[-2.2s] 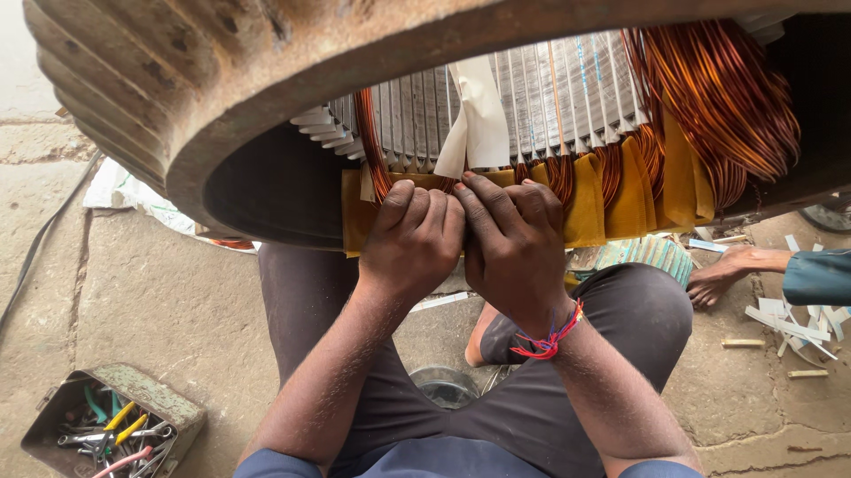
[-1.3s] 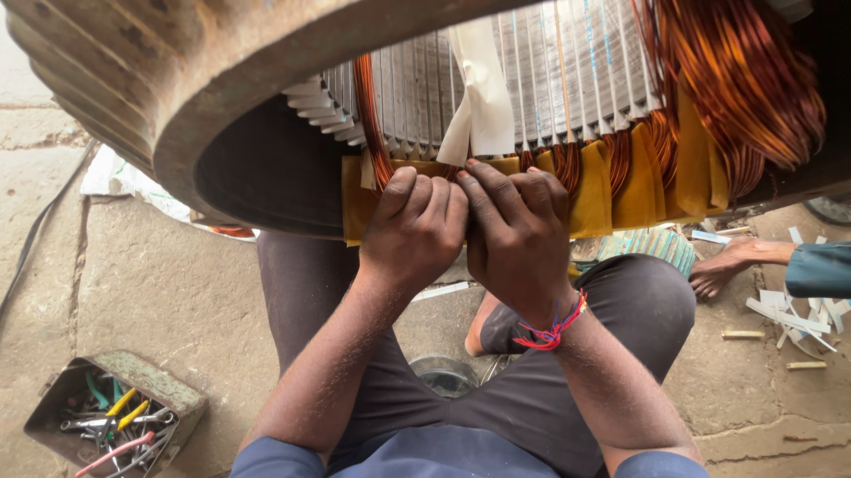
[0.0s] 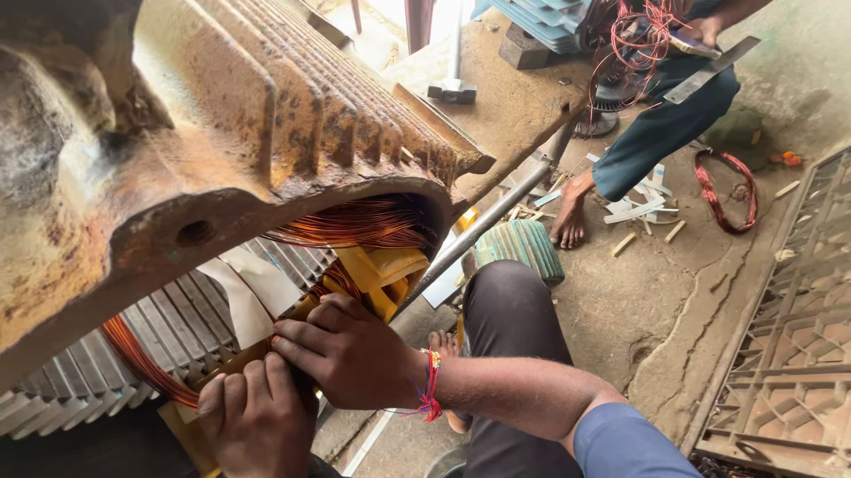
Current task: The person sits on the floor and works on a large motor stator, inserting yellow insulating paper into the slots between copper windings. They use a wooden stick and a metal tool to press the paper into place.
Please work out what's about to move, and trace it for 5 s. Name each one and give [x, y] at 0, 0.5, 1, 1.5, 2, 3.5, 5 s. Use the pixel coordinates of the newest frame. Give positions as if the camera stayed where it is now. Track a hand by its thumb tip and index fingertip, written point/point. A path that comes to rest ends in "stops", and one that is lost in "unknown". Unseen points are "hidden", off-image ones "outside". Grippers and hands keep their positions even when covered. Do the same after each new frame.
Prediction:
narrow copper wire coil: [157, 377] [149, 374] [145, 384] [150, 389] [168, 408] [149, 418] [133, 425]
left hand: [289, 364]/[273, 354] [287, 365]/[268, 359] [280, 372]/[267, 365] [275, 377]/[265, 370] [275, 390]/[271, 386] [271, 393]/[263, 391] [255, 409]/[251, 401]
right hand: [308, 367]/[280, 339] [311, 372]/[280, 345] [305, 375]/[273, 349] [304, 379]/[274, 354] [304, 386]/[269, 365] [221, 372]/[189, 319] [280, 410]/[266, 393]

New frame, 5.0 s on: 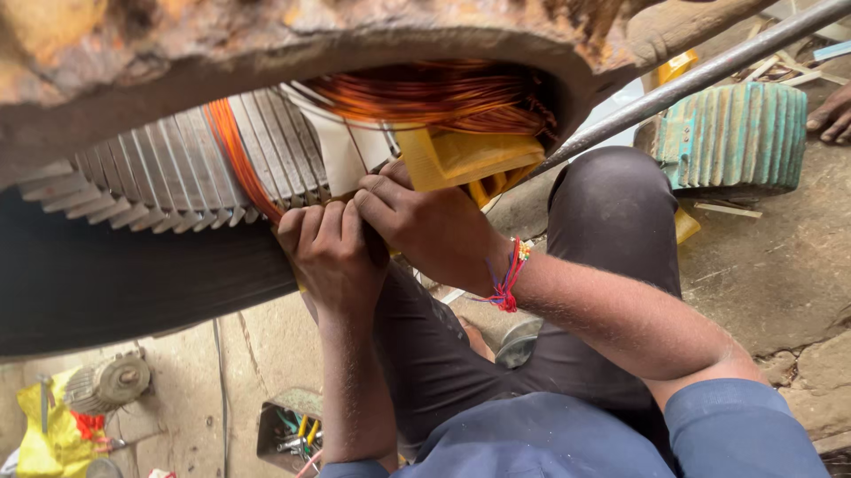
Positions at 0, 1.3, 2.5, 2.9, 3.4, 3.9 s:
narrow copper wire coil: [255, 190] [262, 198] [259, 213] [256, 198] [251, 177] [264, 192]
left hand: [361, 212]/[358, 204] [374, 221]/[364, 216] [370, 221]/[363, 217] [368, 224]/[363, 207] [360, 220]/[358, 219] [367, 220]/[366, 221]
right hand: [380, 221]/[369, 200] [388, 227]/[381, 213] [387, 238]/[380, 211] [388, 237]/[385, 219] [389, 228]/[381, 207] [393, 223]/[384, 207]

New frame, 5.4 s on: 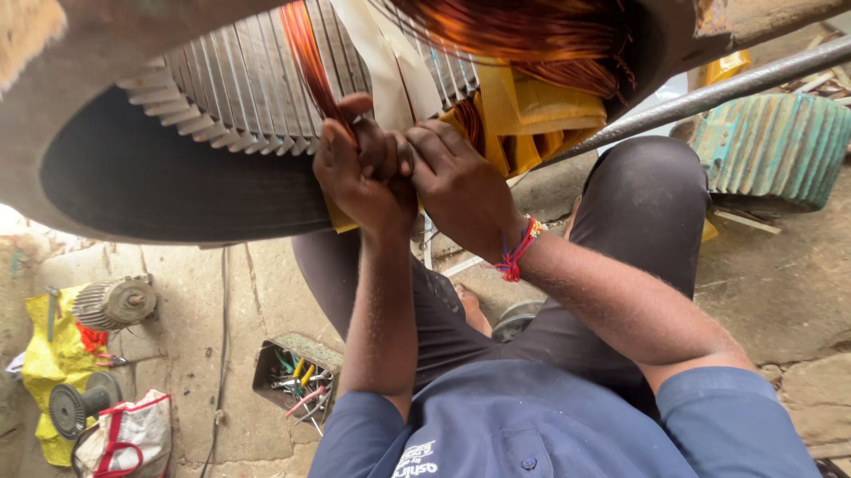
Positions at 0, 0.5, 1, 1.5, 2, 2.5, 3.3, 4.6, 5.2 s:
narrow copper wire coil: [320, 93] [327, 102] [322, 107] [310, 118] [313, 124] [316, 119] [310, 117] [314, 128] [314, 106]
left hand: [320, 128]/[362, 100] [327, 135]/[380, 126] [319, 138]/[359, 129] [328, 151]/[352, 136] [328, 152]/[353, 145] [328, 166]/[353, 153] [306, 142]/[348, 164] [309, 148]/[348, 171] [309, 131]/[349, 151]

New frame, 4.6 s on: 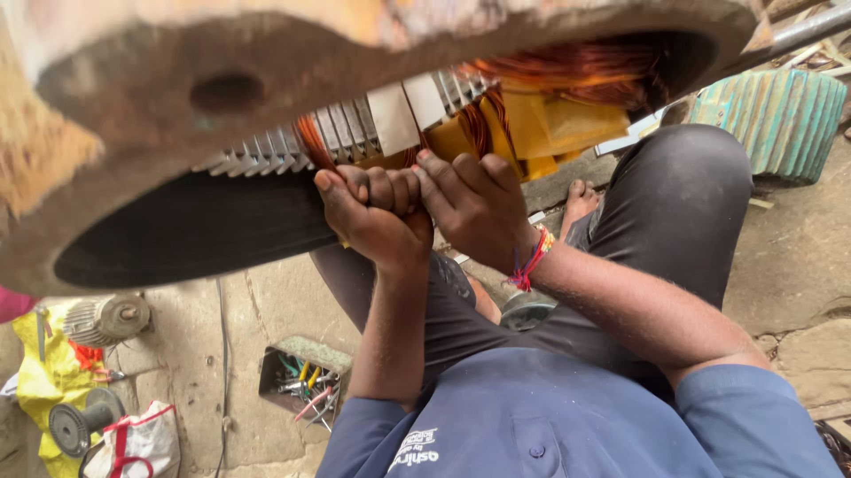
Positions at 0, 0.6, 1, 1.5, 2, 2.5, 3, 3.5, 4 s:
narrow copper wire coil: [319, 154] [318, 131] [310, 136] [316, 141] [317, 140] [308, 151] [310, 157] stops
left hand: [315, 173]/[356, 194] [313, 155]/[355, 173] [309, 160]/[351, 172] [318, 167]/[360, 173] [320, 164]/[361, 176] [318, 184]/[357, 196] [330, 181]/[369, 199] [308, 182]/[347, 187] [311, 176]/[350, 183]
right hand: [428, 187]/[423, 166] [429, 179]/[425, 153] [427, 179]/[421, 152] [427, 180]/[422, 162] [428, 182]/[423, 161] [426, 189]/[422, 170] [423, 238]/[417, 223] [423, 187]/[418, 167] [426, 189]/[423, 168]

